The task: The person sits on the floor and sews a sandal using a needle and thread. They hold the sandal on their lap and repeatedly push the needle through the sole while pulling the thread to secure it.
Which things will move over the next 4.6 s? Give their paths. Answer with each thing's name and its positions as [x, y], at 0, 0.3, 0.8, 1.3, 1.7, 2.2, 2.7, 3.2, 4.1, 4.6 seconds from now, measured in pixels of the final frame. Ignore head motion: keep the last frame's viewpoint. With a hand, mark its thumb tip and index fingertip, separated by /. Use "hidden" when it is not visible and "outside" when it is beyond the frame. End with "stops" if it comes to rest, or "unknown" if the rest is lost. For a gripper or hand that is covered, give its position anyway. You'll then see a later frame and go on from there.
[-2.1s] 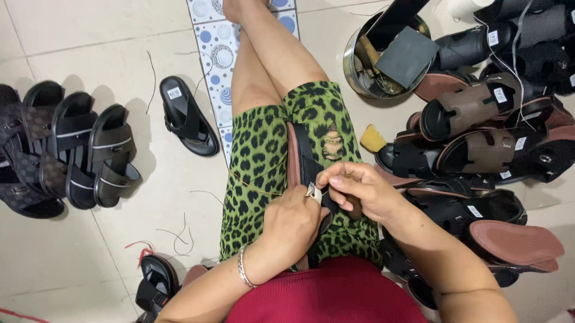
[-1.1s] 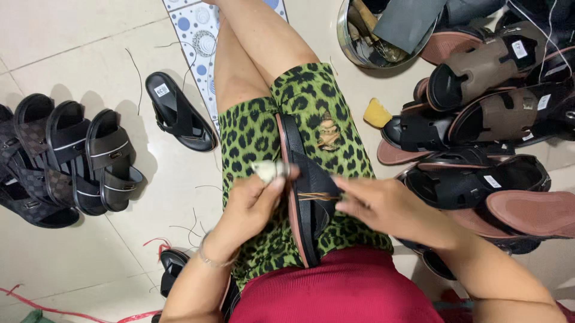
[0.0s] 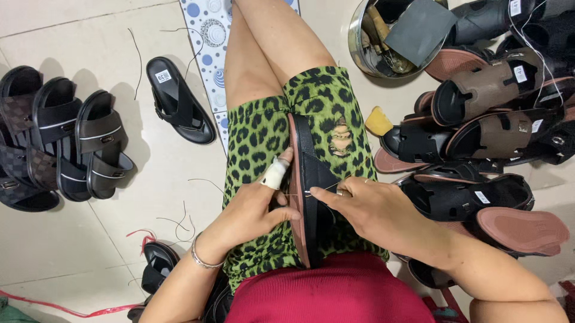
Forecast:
black sandal with reddish-brown sole: [305, 188] [303, 186] [307, 192] [306, 184] [308, 174] [291, 192] stops
wooden-handled sewing awl: [340, 193] [332, 193] [319, 193] [349, 202] [363, 208] hidden hidden hidden hidden hidden
orange thread: [300, 195] [317, 186] [344, 170] [310, 192] [293, 188] [294, 190] [279, 189] [317, 184] [251, 160] [251, 160]
left hand: [304, 214]/[285, 156] [305, 215]/[290, 149] [299, 196]/[297, 186] [322, 208]/[302, 229] [325, 203]/[325, 216] [306, 225]/[296, 224] [287, 242]/[285, 237] [279, 213]/[292, 221] [179, 123]/[153, 101] [231, 136]/[205, 108]
right hand: [342, 197]/[315, 190] [313, 197]/[305, 187] [324, 196]/[315, 179] [336, 193]/[336, 201] [346, 184]/[353, 199] [316, 192]/[303, 187] [304, 214]/[293, 212] [398, 140]/[397, 129] [388, 75]/[387, 61] [378, 26]/[398, 22]

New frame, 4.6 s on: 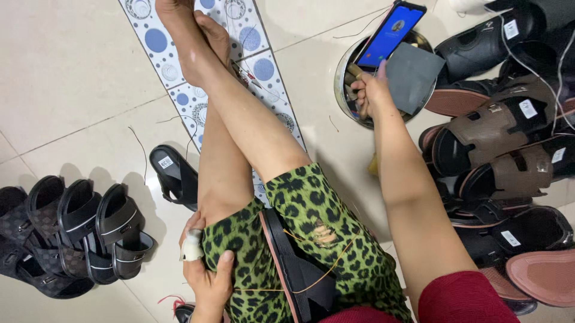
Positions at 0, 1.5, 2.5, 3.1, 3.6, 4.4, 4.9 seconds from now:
wooden-handled sewing awl: hidden [245, 235] [241, 222] stops
left hand: [227, 250]/[200, 221] [234, 208]/[199, 193] [225, 202]/[191, 195] [217, 203]/[192, 193] [216, 207]/[191, 198] [217, 211]/[194, 200] [218, 213]/[195, 201]
right hand: [365, 74]/[386, 64] [216, 207]/[208, 203] [205, 191]/[199, 183] stops

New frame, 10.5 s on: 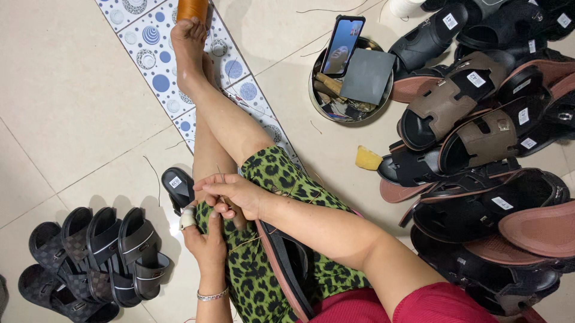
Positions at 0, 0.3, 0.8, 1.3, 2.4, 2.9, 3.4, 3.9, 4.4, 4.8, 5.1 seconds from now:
wooden-handled sewing awl: [236, 215] [236, 215] [237, 216] [238, 216] [237, 216] [237, 215] [238, 216] [258, 219] hidden hidden hidden
orange thread: [247, 240] [247, 240] [247, 240] [247, 240] [247, 240] [247, 240] [247, 240] [247, 240] [247, 240] [247, 240] [274, 236]
left hand: [212, 211]/[196, 202] [212, 212]/[196, 202] [212, 212]/[196, 202] [212, 212]/[196, 202] [212, 212]/[195, 202] [212, 212]/[195, 203] [212, 212]/[195, 202] [212, 212]/[195, 202] [277, 266]/[262, 243] [283, 268]/[266, 247] [279, 276]/[272, 253]
right hand: [204, 188]/[195, 189] [203, 188]/[195, 189] [204, 188]/[196, 189] [204, 188]/[196, 189] [204, 187]/[196, 188] [204, 188]/[195, 189] [205, 187]/[196, 188] [226, 187]/[216, 187] [281, 236]/[270, 221] [292, 242]/[281, 223] [300, 253]/[287, 231]

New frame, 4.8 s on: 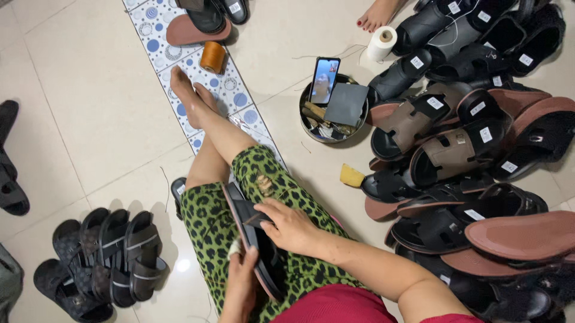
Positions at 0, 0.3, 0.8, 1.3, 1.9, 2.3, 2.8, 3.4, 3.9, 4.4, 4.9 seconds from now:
black sandal with reddish-brown sole: [256, 241] [255, 242] [271, 249] [280, 241] [278, 240] [278, 239] [278, 238] [282, 242] [270, 237] [270, 240] [275, 243]
wooden-handled sewing awl: hidden hidden hidden [310, 232] [308, 228] [307, 227] [308, 227] hidden hidden hidden [275, 228]
orange thread: [251, 219] [249, 218] [274, 228] [284, 232] [281, 231] [280, 230] [281, 230] [291, 233] [272, 231] [270, 231] [274, 236]
left hand: [252, 245]/[245, 234] [246, 246]/[247, 235] [268, 263]/[250, 244] [276, 262]/[262, 239] [273, 259]/[261, 239] [272, 257]/[260, 239] [273, 258]/[261, 238] [239, 261]/[243, 254] [259, 246]/[249, 197] [262, 248]/[255, 199] [269, 250]/[258, 199]
right hand: [263, 222]/[255, 206] [265, 227]/[257, 209] [287, 239]/[280, 215] [291, 225]/[293, 230] [289, 220]/[291, 227] [288, 219]/[290, 226] [289, 219]/[290, 224] [320, 215]/[315, 211] [297, 224]/[279, 217] [286, 227]/[267, 224] [286, 230]/[274, 225]

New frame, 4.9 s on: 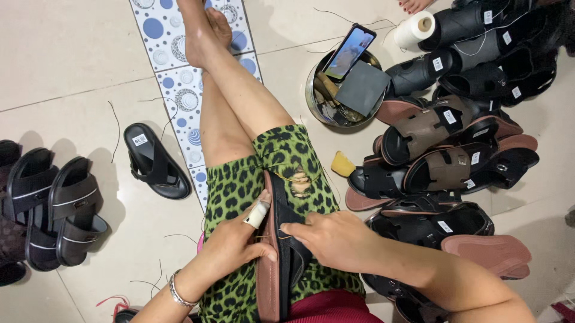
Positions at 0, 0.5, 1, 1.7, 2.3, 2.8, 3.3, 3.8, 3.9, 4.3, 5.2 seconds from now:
wooden-handled sewing awl: [287, 232] [292, 230] [293, 229] [319, 227] [325, 233] [311, 241] hidden hidden hidden hidden hidden
orange thread: [279, 237] [272, 237] [291, 240] [294, 240] [295, 232] [299, 242] [291, 235] [305, 220] [312, 214] [294, 236] [277, 229]
left hand: [278, 257]/[268, 193] [279, 257]/[265, 207] [253, 269]/[263, 253] [270, 248]/[268, 223] [269, 241]/[264, 218] [276, 248]/[270, 224] [271, 245]/[265, 221] [273, 246]/[261, 238] [265, 249]/[251, 252] [271, 218]/[284, 208] [245, 232]/[237, 195]
right hand: [301, 238]/[286, 228] [292, 234]/[289, 218] [292, 235]/[290, 218] [327, 240]/[306, 225] [317, 226]/[319, 241] [319, 262]/[319, 265] [306, 234]/[300, 226] [345, 189]/[343, 191] [386, 160]/[386, 158] [328, 233]/[322, 217] [321, 234]/[300, 208]

